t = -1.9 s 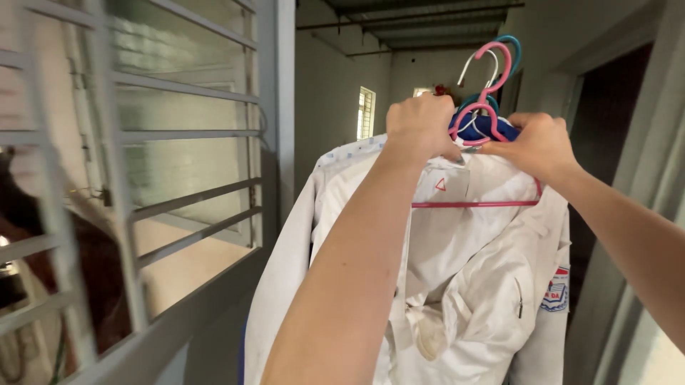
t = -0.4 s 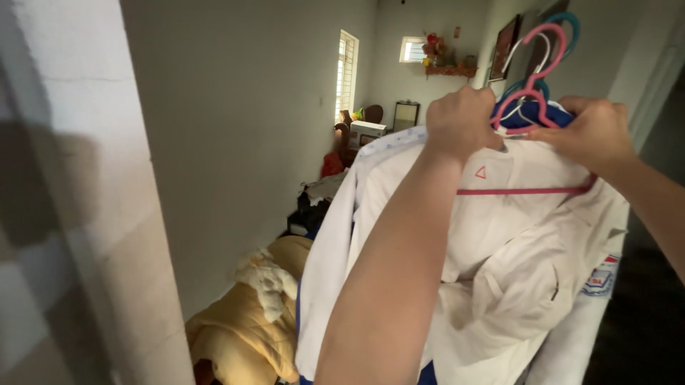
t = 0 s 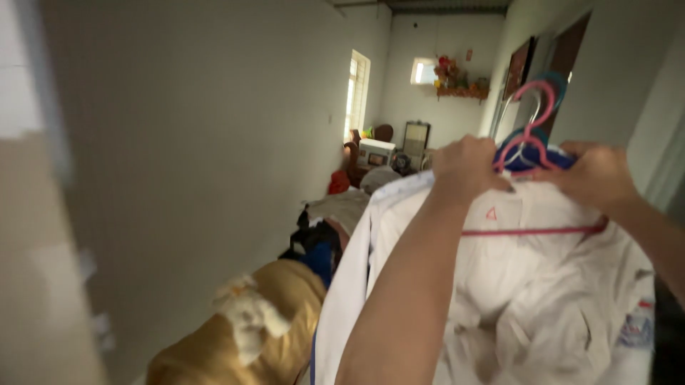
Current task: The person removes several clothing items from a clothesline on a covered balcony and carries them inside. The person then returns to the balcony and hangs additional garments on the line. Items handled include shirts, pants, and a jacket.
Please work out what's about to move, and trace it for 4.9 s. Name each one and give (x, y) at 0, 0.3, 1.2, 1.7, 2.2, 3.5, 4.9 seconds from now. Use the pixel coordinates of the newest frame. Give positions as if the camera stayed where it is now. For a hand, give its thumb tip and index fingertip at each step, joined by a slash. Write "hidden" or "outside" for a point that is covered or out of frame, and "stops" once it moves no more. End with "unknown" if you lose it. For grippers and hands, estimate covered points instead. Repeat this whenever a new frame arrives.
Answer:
bunch of white shirts on hangers: (503, 283) (490, 269) (501, 281) (496, 278) (398, 242) (328, 250) (483, 244)
left hand: (517, 197)/(488, 172) (514, 191)/(477, 171) (533, 196)/(489, 173) (529, 182)/(490, 162) (410, 151)/(371, 135) (326, 166)/(289, 154) (434, 206)/(421, 203)
right hand: (526, 177)/(547, 164) (520, 175)/(535, 157) (531, 178)/(553, 162) (525, 168)/(552, 161) (408, 140)/(434, 133) (329, 156)/(344, 141) (411, 199)/(404, 193)

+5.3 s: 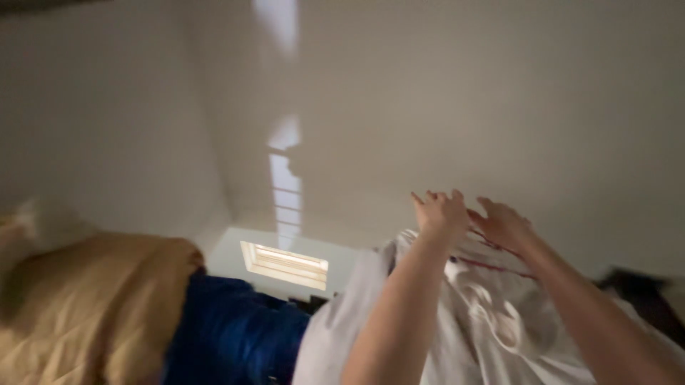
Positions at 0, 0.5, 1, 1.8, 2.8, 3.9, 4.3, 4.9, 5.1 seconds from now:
left hand: (459, 211)/(453, 193) (410, 242)/(403, 222) (349, 228)/(337, 208) (171, 158)/(148, 134) (63, 75)/(49, 59) (127, 79)/(118, 61) (87, 74)/(84, 56) outside outside
right hand: (462, 212)/(474, 200) (407, 242)/(406, 217) (343, 228)/(343, 199) (171, 160)/(164, 139) (77, 81)/(75, 51) (133, 90)/(133, 64) (111, 89)/(114, 65) outside outside

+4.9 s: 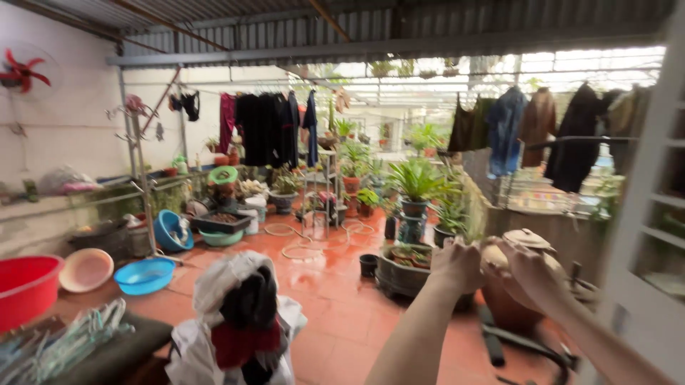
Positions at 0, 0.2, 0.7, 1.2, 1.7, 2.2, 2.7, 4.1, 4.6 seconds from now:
left hand: (486, 268)/(476, 251) (445, 249)/(435, 227) (374, 220)/(375, 207) (359, 200)/(362, 187) (385, 166)/(387, 153) (364, 153)/(364, 140) (332, 136)/(331, 129) (264, 113)/(260, 105) (253, 100)/(249, 94)
right hand: (496, 270)/(492, 238) (457, 246)/(456, 218) (394, 217)/(400, 194) (379, 197)/(383, 180) (392, 161)/(393, 149) (374, 153)/(375, 142) (340, 135)/(343, 127) (268, 109)/(270, 101) (258, 103)/(260, 94)

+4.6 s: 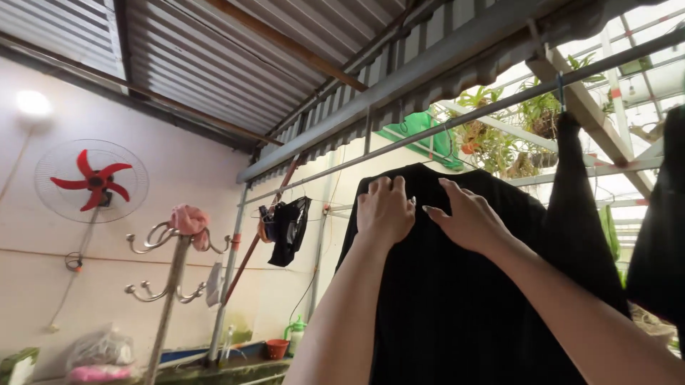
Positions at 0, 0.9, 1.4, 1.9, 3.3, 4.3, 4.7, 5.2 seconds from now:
black T-shirt on white hanger: (444, 294) (464, 252) (408, 237) (384, 242) (361, 233) stops
black top on teal hanger: (578, 251) (578, 251) (578, 251) (578, 251) (486, 225) (400, 240) stops
red-trimmed navy polo on green hanger: (661, 257) (661, 257) (661, 257) (661, 257) (661, 257) (661, 257) outside outside
left hand: (410, 199)/(399, 181) (423, 166)/(432, 173) (378, 166)/(383, 169) (373, 177)/(376, 177) (444, 133)/(452, 133) (501, 96)/(507, 90) (639, 40)/outside (599, 49)/(644, 59)
right hand: (429, 206)/(441, 178) (454, 190)/(466, 169) (412, 192)/(425, 174) (399, 190)/(408, 168) (497, 142)/(514, 139) (556, 104)/(569, 82) outside outside

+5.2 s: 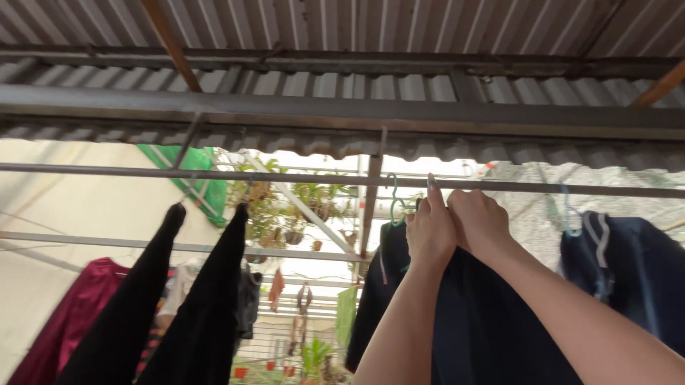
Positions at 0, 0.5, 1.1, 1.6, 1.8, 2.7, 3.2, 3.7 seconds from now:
red-trimmed navy polo on green hanger: (471, 315) (349, 322) (301, 326) stops
dark blue shirt on light blue hanger: (632, 283) (632, 283) (632, 283) (640, 357) (640, 354) (441, 322) (421, 353) (421, 353)
left hand: (432, 181)/(431, 199) (352, 221)/(339, 207) (408, 176)/(381, 166) (523, 214)/(515, 222) (534, 221)/(531, 225) (409, 212)/(393, 222) (412, 213)/(392, 207) (567, 263)/(525, 242)
right hand: (456, 219)/(459, 222) (360, 229)/(371, 232) (402, 199)/(404, 199) (550, 223)/(580, 223) (594, 236)/(588, 240) (417, 219)/(425, 229) (412, 225)/(411, 235) (499, 273)/(502, 274)

